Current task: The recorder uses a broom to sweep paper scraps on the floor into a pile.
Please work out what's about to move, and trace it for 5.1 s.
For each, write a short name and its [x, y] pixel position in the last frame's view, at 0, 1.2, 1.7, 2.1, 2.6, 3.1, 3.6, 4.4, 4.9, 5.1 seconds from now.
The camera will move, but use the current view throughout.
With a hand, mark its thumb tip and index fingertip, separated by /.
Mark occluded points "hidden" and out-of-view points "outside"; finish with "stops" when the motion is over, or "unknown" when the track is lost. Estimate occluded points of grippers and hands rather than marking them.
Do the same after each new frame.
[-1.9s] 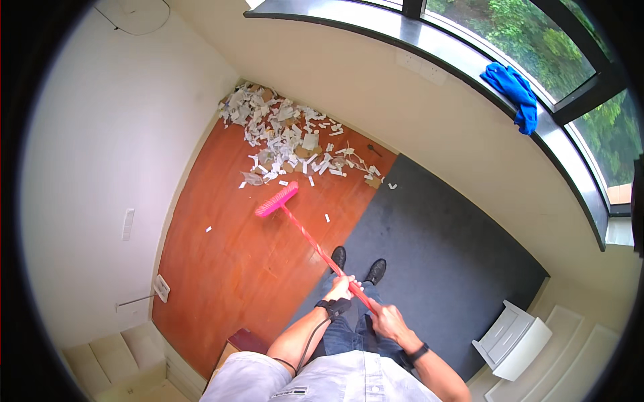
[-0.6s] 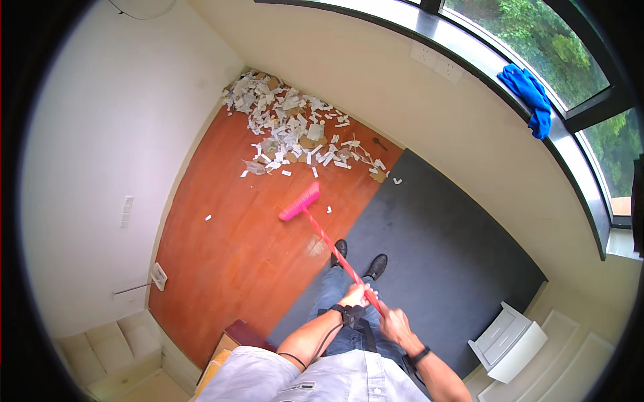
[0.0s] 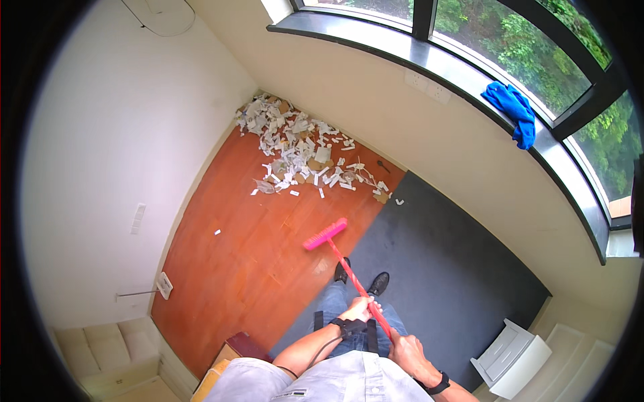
red broom with pink head: [350, 273] [401, 257] [435, 268] [417, 205] [373, 177] [392, 178] [350, 139] [335, 102] [273, 84] [255, 83]
pile of paper scraps: [298, 147] [298, 147] [298, 147] [298, 147] [297, 95] [285, 88] [272, 75] [265, 63] [262, 71] [266, 79]
left hand: [373, 298]/[374, 299] [424, 298]/[423, 300] [459, 305]/[458, 307] [437, 228]/[432, 229] [396, 210]/[397, 210] [413, 203]/[408, 204] [367, 154]/[361, 155] [348, 125]/[341, 128] [282, 97]/[278, 99] [269, 99]/[266, 101]
right hand: [396, 349]/[396, 336] [441, 350]/[443, 333] [472, 354]/[477, 337] [453, 242]/[453, 240] [417, 226]/[418, 217] [406, 201]/[412, 199] [342, 120]/[342, 118] [300, 88]/[299, 86] [264, 83]/[263, 81] [275, 105]/[272, 100]

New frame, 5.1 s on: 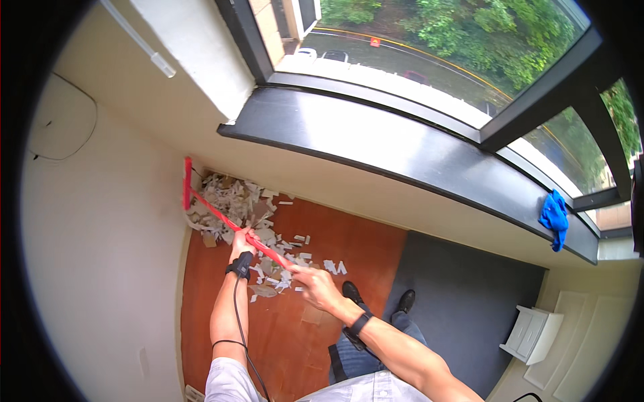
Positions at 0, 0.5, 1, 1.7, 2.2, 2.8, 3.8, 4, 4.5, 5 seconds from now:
red broom with pink head: [230, 225] [286, 263] [310, 241] [290, 242] [296, 241] [335, 274] [337, 303] [356, 310] [409, 337] [325, 327]
pile of paper scraps: [241, 211] [220, 231] [220, 228] [214, 234] [223, 235] [223, 235] [216, 251] [230, 242] stops
left hand: [249, 225]/[248, 230] [333, 276]/[330, 279] [364, 278]/[373, 278] [334, 265]/[343, 263] [355, 263]/[360, 261] [382, 270]/[384, 270] [374, 306]/[374, 306] [398, 311]/[400, 311] [444, 333]/[443, 332] [368, 330]/[373, 331]
right hand: [303, 284]/[293, 278] [378, 327]/[380, 314] [383, 275]/[386, 267] [375, 270]/[375, 262] [360, 270]/[361, 266] [442, 312]/[441, 304] [428, 352]/[426, 344] [451, 358]/[450, 349] [480, 371]/[480, 365] [385, 361]/[385, 354]

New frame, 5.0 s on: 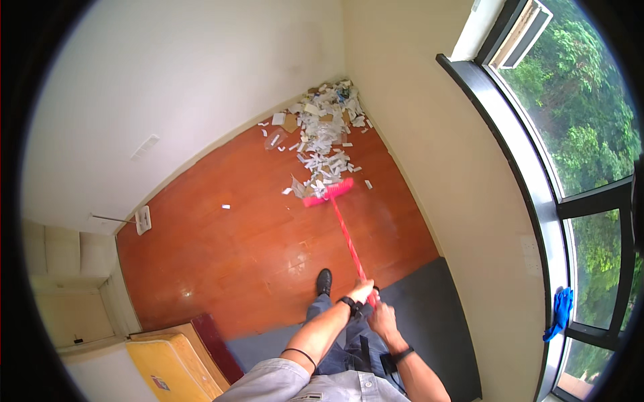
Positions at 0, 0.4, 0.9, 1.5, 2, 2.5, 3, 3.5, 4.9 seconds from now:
red broom with pink head: [350, 244] [325, 166] [364, 265] [387, 231] [388, 202] [386, 157] [392, 125] [366, 198] [233, 217]
pile of paper scraps: [322, 133] [317, 115] [320, 115] [320, 115] [320, 115] [324, 106] [318, 97] [311, 99] [258, 122]
left hand: [374, 280]/[374, 286] [342, 213]/[342, 216] [387, 314]/[387, 316] [382, 299]/[383, 301] [397, 254]/[398, 258] [380, 231]/[383, 234] [410, 202]/[413, 206] [402, 215]/[402, 217] [237, 260]/[241, 265]
right hand: [370, 314]/[375, 308] [336, 220]/[338, 225] [384, 358]/[389, 354] [407, 289]/[413, 290] [423, 282]/[426, 283] [414, 202]/[420, 205] [429, 172]/[432, 176] [436, 239]/[439, 232] [230, 273]/[234, 274]

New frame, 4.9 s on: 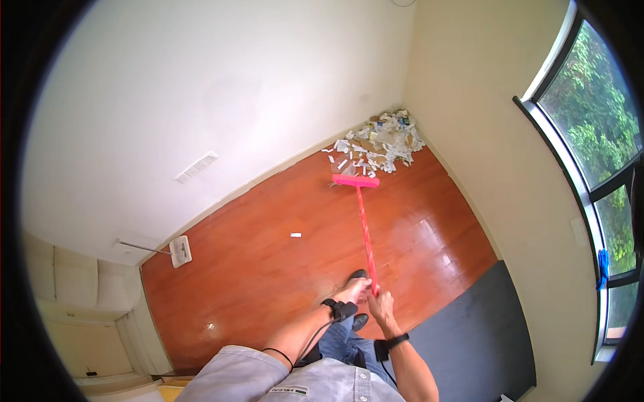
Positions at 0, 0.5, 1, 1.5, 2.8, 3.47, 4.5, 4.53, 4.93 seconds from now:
red broom with pink head: [366, 236] [305, 294] [289, 193] [301, 220] [335, 155] [332, 127] [308, 134] [309, 132] [288, 151]
pile of paper scraps: [380, 143] [348, 138] [333, 128] [391, 142] [391, 142] [383, 105] [374, 104] stops
left hand: [372, 281]/[376, 286] [326, 338]/[327, 338] [278, 233]/[279, 239] [295, 262]/[295, 270] [337, 179]/[341, 186] [322, 148]/[322, 151] [292, 161]/[292, 161] [292, 160]/[292, 160] [270, 182]/[269, 183]
right hand: [373, 295]/[374, 295] [313, 370]/[318, 369] [271, 239]/[273, 243] [283, 274]/[286, 274] [317, 196]/[318, 202] [292, 147]/[299, 151] [261, 157]/[270, 157] [261, 154]/[271, 155] [232, 177]/[243, 177]

